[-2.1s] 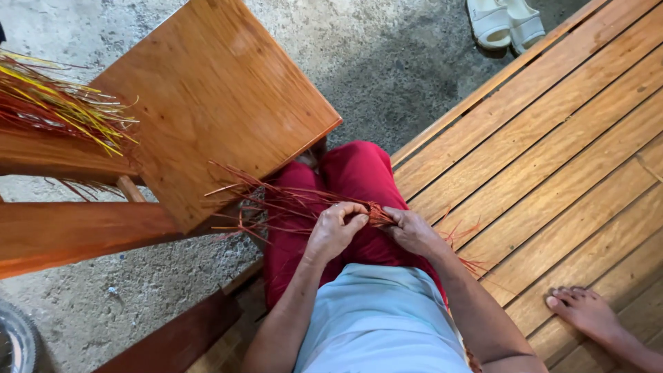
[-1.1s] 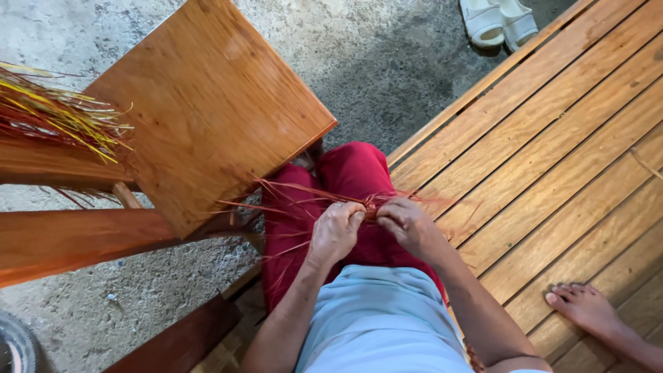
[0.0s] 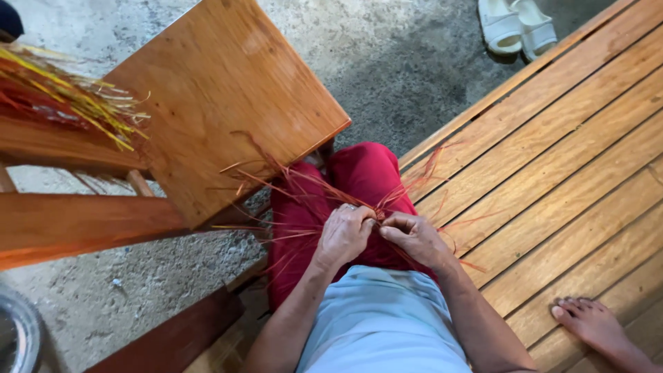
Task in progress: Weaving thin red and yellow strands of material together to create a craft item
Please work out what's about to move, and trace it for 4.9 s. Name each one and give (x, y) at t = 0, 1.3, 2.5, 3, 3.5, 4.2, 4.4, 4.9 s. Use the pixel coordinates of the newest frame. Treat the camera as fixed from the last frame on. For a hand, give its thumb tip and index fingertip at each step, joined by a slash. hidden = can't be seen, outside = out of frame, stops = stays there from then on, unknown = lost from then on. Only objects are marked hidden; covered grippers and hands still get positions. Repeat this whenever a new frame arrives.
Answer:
right hand: (383, 234)/(380, 234) (379, 231)/(375, 231) (378, 227)/(374, 225) (377, 229)/(374, 226) (382, 229)/(375, 225) (382, 220)/(376, 218) (380, 223)/(377, 221) (380, 235)/(376, 234)

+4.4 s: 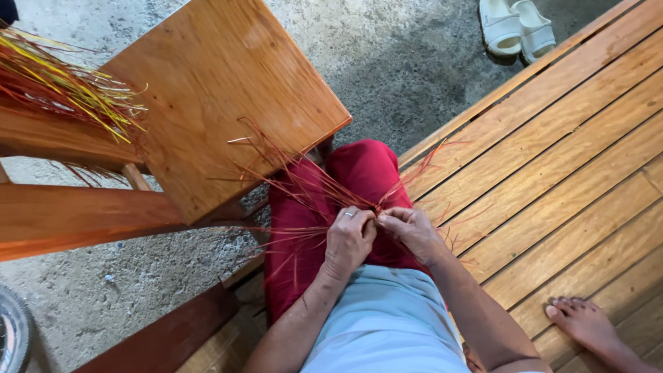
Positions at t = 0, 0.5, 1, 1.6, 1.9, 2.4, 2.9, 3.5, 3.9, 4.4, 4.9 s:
right hand: (382, 221)/(378, 219) (380, 233)/(377, 233) (385, 216)/(381, 209) (380, 223)/(375, 215) (382, 225)/(372, 209) (386, 230)/(373, 214) (382, 221)/(373, 210) (381, 226)/(377, 219) (367, 256)/(361, 250) (371, 343)/(361, 338) (391, 218)/(385, 208)

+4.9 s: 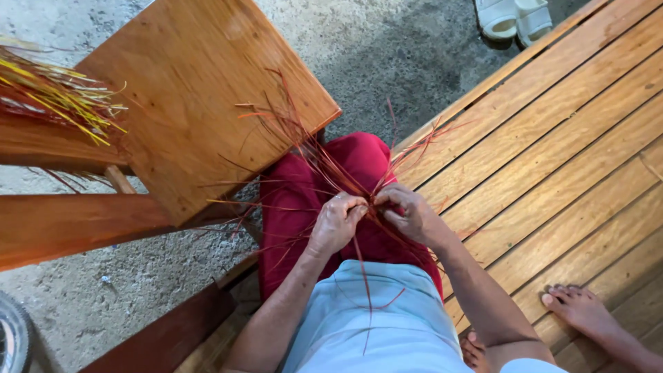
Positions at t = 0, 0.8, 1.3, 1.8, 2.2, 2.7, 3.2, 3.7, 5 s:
right hand: (385, 213)/(378, 203) (379, 222)/(372, 221) (375, 219)/(369, 216) (379, 220)/(368, 214) (379, 215)/(367, 206) (376, 217)/(372, 212) (377, 229)/(373, 223) (378, 219)/(367, 205) (364, 298)/(345, 287)

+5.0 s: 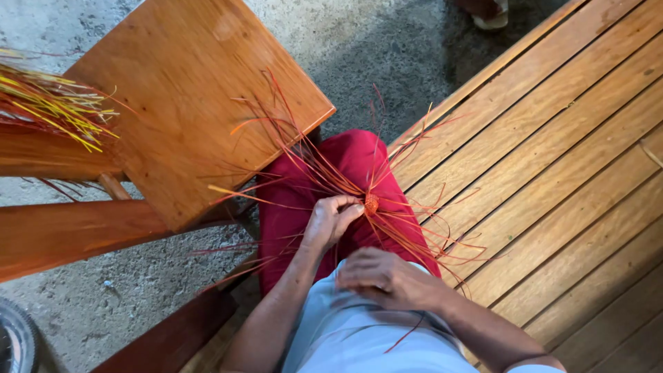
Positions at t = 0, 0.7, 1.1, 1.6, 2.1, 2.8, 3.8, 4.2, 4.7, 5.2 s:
right hand: (356, 295)/(337, 285) (371, 214)/(358, 207) (368, 204)/(358, 198) (367, 205)/(364, 204) (378, 214)/(368, 211) (376, 217)/(375, 206) (378, 210)/(374, 200) (376, 206)/(371, 200) (375, 210)/(371, 204) (371, 221)/(367, 215)

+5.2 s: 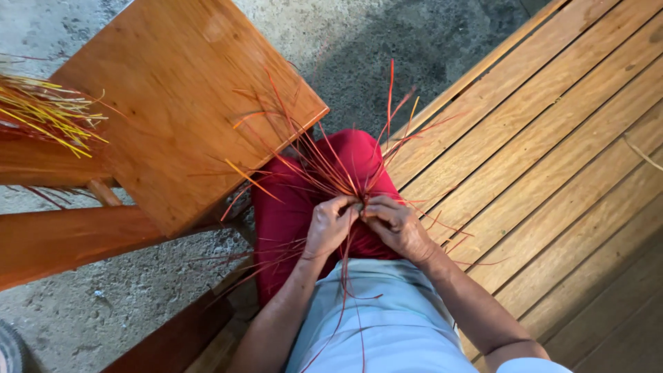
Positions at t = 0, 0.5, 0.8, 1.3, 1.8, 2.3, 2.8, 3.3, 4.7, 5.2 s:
left hand: (355, 209)/(360, 205) (359, 204)/(357, 203) (362, 207)/(358, 202) (362, 207)/(357, 205) (362, 209)/(358, 205) (358, 202)/(356, 207) (357, 218)/(359, 215) (357, 217)/(356, 211) (360, 224)/(358, 220) (360, 223)/(358, 217)
right hand: (365, 220)/(361, 215) (388, 268)/(379, 264) (514, 318)/(516, 326) (367, 209)/(356, 198) (375, 215)/(371, 211) (338, 268)/(339, 261) (360, 278)/(334, 259) (376, 224)/(362, 209) (373, 206)/(370, 206) (360, 222)/(358, 218)

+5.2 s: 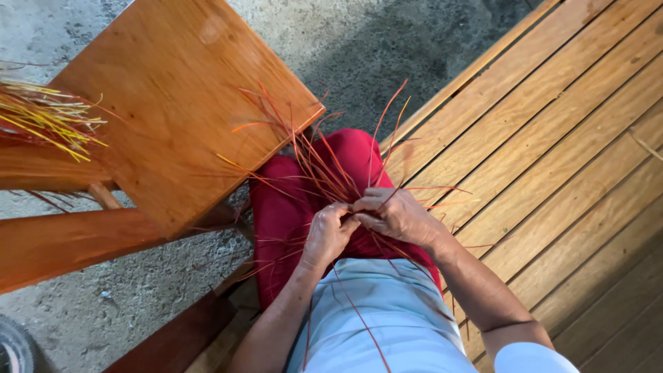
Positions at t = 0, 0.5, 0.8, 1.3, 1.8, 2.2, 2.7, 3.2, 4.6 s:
right hand: (358, 217)/(356, 214) (371, 211)/(367, 205) (365, 212)/(357, 204) (367, 210)/(362, 211) (368, 213)/(367, 214) (366, 219)/(359, 217) (372, 206)/(351, 208) (362, 215)/(356, 212) (370, 225)/(360, 222)

